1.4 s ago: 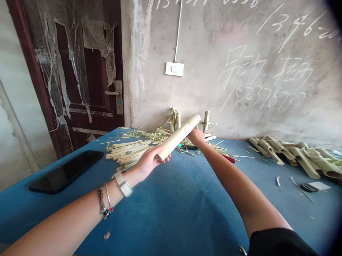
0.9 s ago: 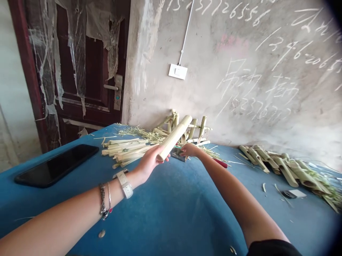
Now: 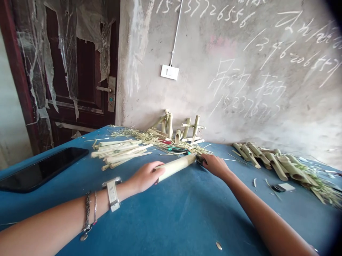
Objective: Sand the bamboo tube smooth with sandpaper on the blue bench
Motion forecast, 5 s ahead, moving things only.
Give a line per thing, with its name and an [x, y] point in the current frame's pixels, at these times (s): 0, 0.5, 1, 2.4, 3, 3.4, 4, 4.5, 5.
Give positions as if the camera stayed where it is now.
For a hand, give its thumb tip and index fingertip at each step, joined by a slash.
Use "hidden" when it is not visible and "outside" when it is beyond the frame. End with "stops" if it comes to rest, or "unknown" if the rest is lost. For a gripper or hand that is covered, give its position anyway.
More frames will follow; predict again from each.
pale green bamboo tube: [175, 166] [181, 173] [178, 171] stops
dark folded sandpaper: [200, 159] [201, 160] [181, 168] [188, 166] [187, 169] [190, 166] [185, 173] [186, 171] [188, 166]
left hand: [165, 166]/[167, 166] [164, 181]/[171, 171] [164, 185]/[167, 171] [163, 185]/[165, 171] stops
right hand: [205, 160]/[203, 160] [204, 161]/[201, 161] [185, 171]/[181, 169] [191, 173]/[188, 169] [191, 175]/[186, 172] [193, 172]/[190, 168] [189, 180]/[184, 176] [190, 177]/[185, 173] [192, 172]/[185, 167]

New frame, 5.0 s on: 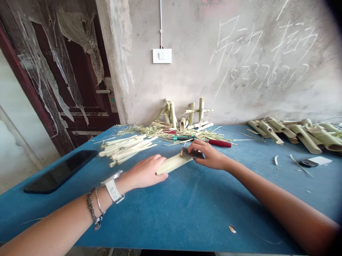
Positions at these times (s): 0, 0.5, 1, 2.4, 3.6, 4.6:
dark folded sandpaper: [192, 153] [198, 149] [191, 153] [192, 149] [182, 160] [185, 163]
left hand: [166, 174]/[168, 162] [167, 174]/[168, 162] [167, 174]/[167, 164] [167, 177]/[167, 166] [170, 171]/[170, 162] [175, 185]/[161, 172]
right hand: [197, 158]/[189, 154] [199, 155]/[194, 151] [196, 156]/[193, 156] [193, 153]/[193, 155] [192, 166]/[176, 156] [194, 166]/[174, 156]

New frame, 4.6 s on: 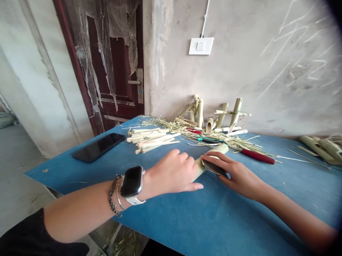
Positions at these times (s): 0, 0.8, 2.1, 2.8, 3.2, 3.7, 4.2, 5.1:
dark folded sandpaper: [214, 167] [215, 165] [209, 169] [216, 160] [224, 157] [221, 155] [226, 152] [219, 159]
left hand: [201, 188]/[187, 171] [195, 186]/[187, 171] [194, 177]/[185, 171] [196, 179]/[184, 171] [195, 180]/[183, 172] [193, 177]/[180, 171] stops
right hand: [223, 173]/[202, 157] [223, 169]/[204, 155] [218, 173]/[197, 162] [225, 167]/[205, 156] [231, 162]/[213, 150] [232, 162]/[213, 150] [236, 158]/[218, 149] [228, 164]/[208, 153]

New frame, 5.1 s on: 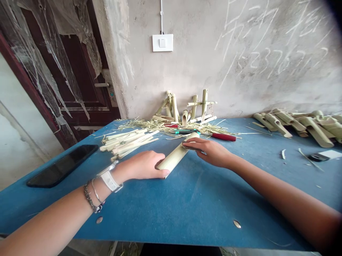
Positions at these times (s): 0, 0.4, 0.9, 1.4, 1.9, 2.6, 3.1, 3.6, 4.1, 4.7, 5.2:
dark folded sandpaper: [191, 148] [185, 156] [184, 157] [187, 153] [187, 153] [191, 146] [188, 151] [186, 151] [185, 155] [192, 147] [191, 147]
right hand: [199, 151]/[181, 145] [193, 159]/[174, 154] [194, 159]/[174, 154] [197, 156]/[177, 150] [196, 157]/[177, 150] [201, 150]/[183, 144] [198, 154]/[179, 149] [197, 153]/[178, 149] [194, 159]/[175, 152] [199, 153]/[183, 145] [198, 153]/[183, 144]

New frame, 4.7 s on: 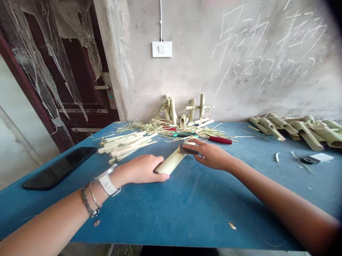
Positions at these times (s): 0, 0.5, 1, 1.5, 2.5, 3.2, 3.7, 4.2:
right hand: [196, 156]/[182, 148] [196, 156]/[182, 147] [195, 156]/[181, 149] [192, 156]/[182, 149] [194, 155]/[182, 149] [192, 155]/[188, 155] [192, 157]/[191, 154] [191, 154]/[190, 148]

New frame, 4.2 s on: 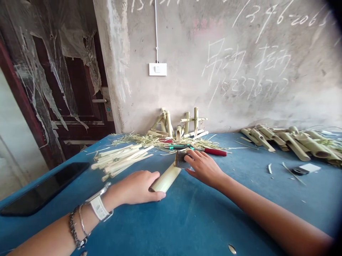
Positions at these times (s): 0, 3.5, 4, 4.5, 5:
dark folded sandpaper: [183, 160] [184, 165] [185, 165] [188, 161] [189, 162]
right hand: [187, 167]/[186, 161] [188, 169]/[179, 159] [188, 169]/[179, 159] [189, 166]/[184, 156] [191, 170]/[182, 159]

